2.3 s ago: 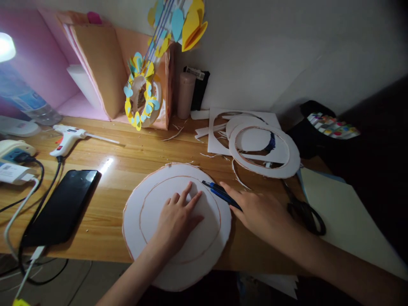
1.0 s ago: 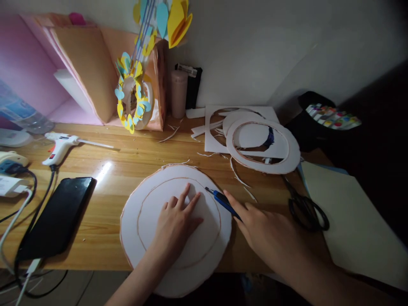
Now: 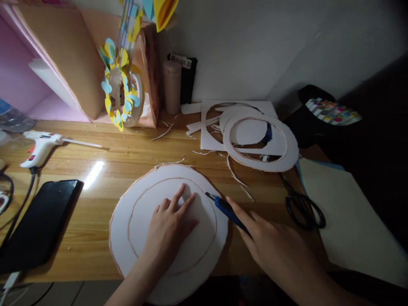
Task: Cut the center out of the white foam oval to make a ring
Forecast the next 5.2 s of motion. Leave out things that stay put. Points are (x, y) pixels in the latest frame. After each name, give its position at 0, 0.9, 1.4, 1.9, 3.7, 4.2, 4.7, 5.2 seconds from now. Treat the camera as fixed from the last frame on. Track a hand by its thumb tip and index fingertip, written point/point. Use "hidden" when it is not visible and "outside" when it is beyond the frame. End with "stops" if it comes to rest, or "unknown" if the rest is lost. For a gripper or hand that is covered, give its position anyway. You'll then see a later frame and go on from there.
white foam oval: (169, 232) (168, 231) (177, 224) (178, 226) (176, 222) (174, 225) (182, 227) (179, 233)
blue and black utility knife: (229, 212) (238, 232) (221, 181) (223, 184) hidden hidden (281, 220) (249, 217)
left hand: (188, 218)/(194, 195) (190, 215)/(194, 193) (198, 210)/(195, 184) (200, 207)/(195, 182) (200, 204)/(195, 182) (198, 204)/(195, 182) (162, 214)/(149, 187) (137, 223)/(137, 211)
right hand: (248, 228)/(229, 200) (253, 248)/(239, 217) (232, 186)/(217, 169) (240, 190)/(222, 173) unknown

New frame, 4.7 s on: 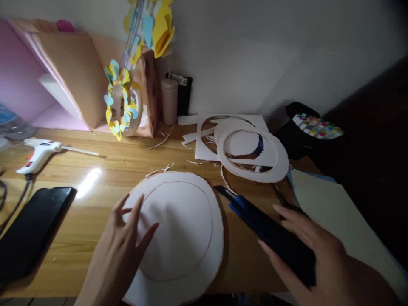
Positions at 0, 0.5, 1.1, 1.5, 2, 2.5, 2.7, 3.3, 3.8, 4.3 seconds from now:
white foam oval: (172, 238) (169, 244) (182, 231) (180, 231) (186, 218) (190, 208) (185, 211) (194, 197) (188, 217) (163, 234)
blue and black utility knife: (268, 231) (241, 229) (248, 225) (249, 227) (249, 230) (250, 231) (246, 234) (251, 234) (261, 225) (288, 217)
left hand: (153, 223)/(142, 196) (126, 232)/(128, 220) (125, 233)/(132, 241) (126, 230)/(132, 244) (131, 233)/(140, 239) (144, 234)/(155, 232) (140, 235)/(150, 234) (157, 242)/(166, 238) (115, 231)/(135, 223) (118, 295)/(147, 269)
right hand: (270, 247)/(272, 216) (234, 231)/(240, 216) (230, 233)/(241, 218) (230, 232)/(240, 217) (232, 231)/(240, 216) (234, 228)/(241, 217) (229, 230)/(239, 215) (232, 231)/(242, 217) (240, 229)/(249, 217) (270, 207)/(276, 205)

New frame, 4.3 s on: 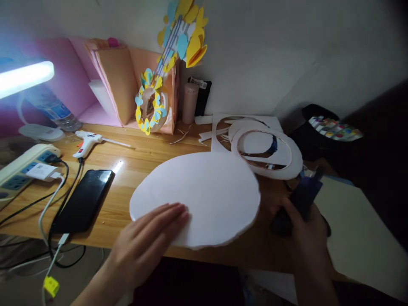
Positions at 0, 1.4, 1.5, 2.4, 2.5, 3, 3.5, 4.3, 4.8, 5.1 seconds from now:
white foam oval: (196, 200) (200, 205) (200, 204) (205, 213) (206, 214) (202, 214) (192, 202) stops
blue and black utility knife: (298, 203) (184, 227) (182, 227) (188, 241) (190, 246) (235, 239) (221, 201) (191, 231) (201, 234) (202, 234)
left hand: (167, 235)/(188, 218) (163, 222)/(169, 211) (164, 222)/(169, 211) (167, 224)/(170, 212) (167, 225)/(171, 212) (177, 265)/(185, 254) (191, 267)/(198, 254) (173, 250)/(181, 243) stops
right hand: (283, 194)/(288, 194) (193, 240)/(186, 217) (193, 241)/(184, 217) (205, 265)/(190, 232) (207, 268)/(191, 234) (240, 250)/(233, 223) (221, 209)/(220, 188) (211, 245)/(190, 224) (223, 248)/(199, 229) (225, 247)/(199, 228)

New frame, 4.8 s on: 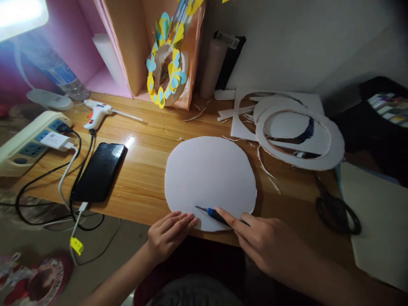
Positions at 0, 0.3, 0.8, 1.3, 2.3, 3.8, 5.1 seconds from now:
white foam oval: (210, 183) (210, 182) (210, 182) (210, 182) (204, 179) (215, 180) (186, 102)
blue and black utility knife: (217, 216) (219, 216) (223, 217) (244, 220) (282, 198) (288, 195) (298, 184)
left hand: (187, 226)/(197, 221) (187, 226)/(196, 221) (187, 227)/(198, 221) (188, 224)/(197, 220) (183, 229)/(189, 214) (213, 225)/(206, 195) (145, 145)/(151, 152)
right hand: (240, 232)/(215, 211) (242, 232)/(216, 210) (252, 232)/(222, 211) (280, 230)/(236, 213) (289, 205)/(275, 181) (292, 203)/(280, 184) (278, 183)/(285, 171)

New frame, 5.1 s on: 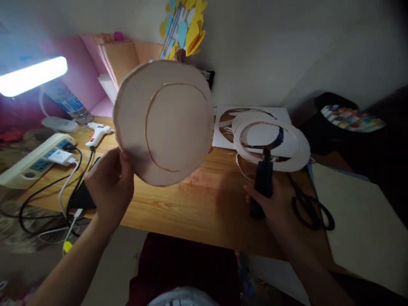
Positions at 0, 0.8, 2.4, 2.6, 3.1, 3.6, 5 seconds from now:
white foam oval: (164, 122) (205, 177) (203, 201) (203, 207) (195, 195) (181, 204) (180, 204)
blue and black utility knife: (262, 183) (258, 190) hidden (251, 176) (226, 161) (233, 202) (216, 168)
left hand: (129, 154)/(134, 160) (168, 181)/(169, 190) (169, 223)/(167, 246) (170, 240)/(171, 254) (213, 247)/(215, 198) (149, 232)/(172, 220) (201, 199)/(197, 172)
right hand: (245, 183)/(254, 173) (242, 185)/(250, 188) unknown

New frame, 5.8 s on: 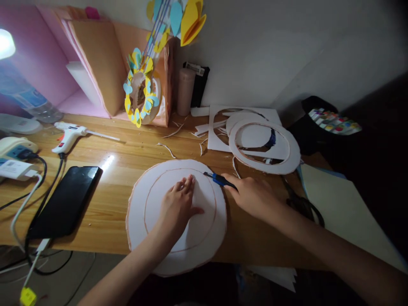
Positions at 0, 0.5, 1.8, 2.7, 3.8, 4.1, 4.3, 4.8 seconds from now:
white foam oval: (177, 217) (177, 217) (175, 216) (175, 216) (190, 220) stops
blue and black utility knife: (221, 181) (223, 187) (219, 187) (220, 192) (225, 182) (225, 185) (228, 188) (231, 191)
left hand: (197, 209)/(194, 180) (197, 208)/(195, 181) (198, 207)/(195, 181) (197, 207)/(194, 179) (215, 207)/(207, 179) (215, 208)/(208, 180) stops
right hand: (229, 186)/(222, 177) (232, 194)/(229, 185) (228, 199)/(221, 183) (228, 202)/(222, 186) (235, 189)/(224, 174) (236, 194)/(225, 177) (243, 198)/(230, 182) (242, 200)/(231, 183)

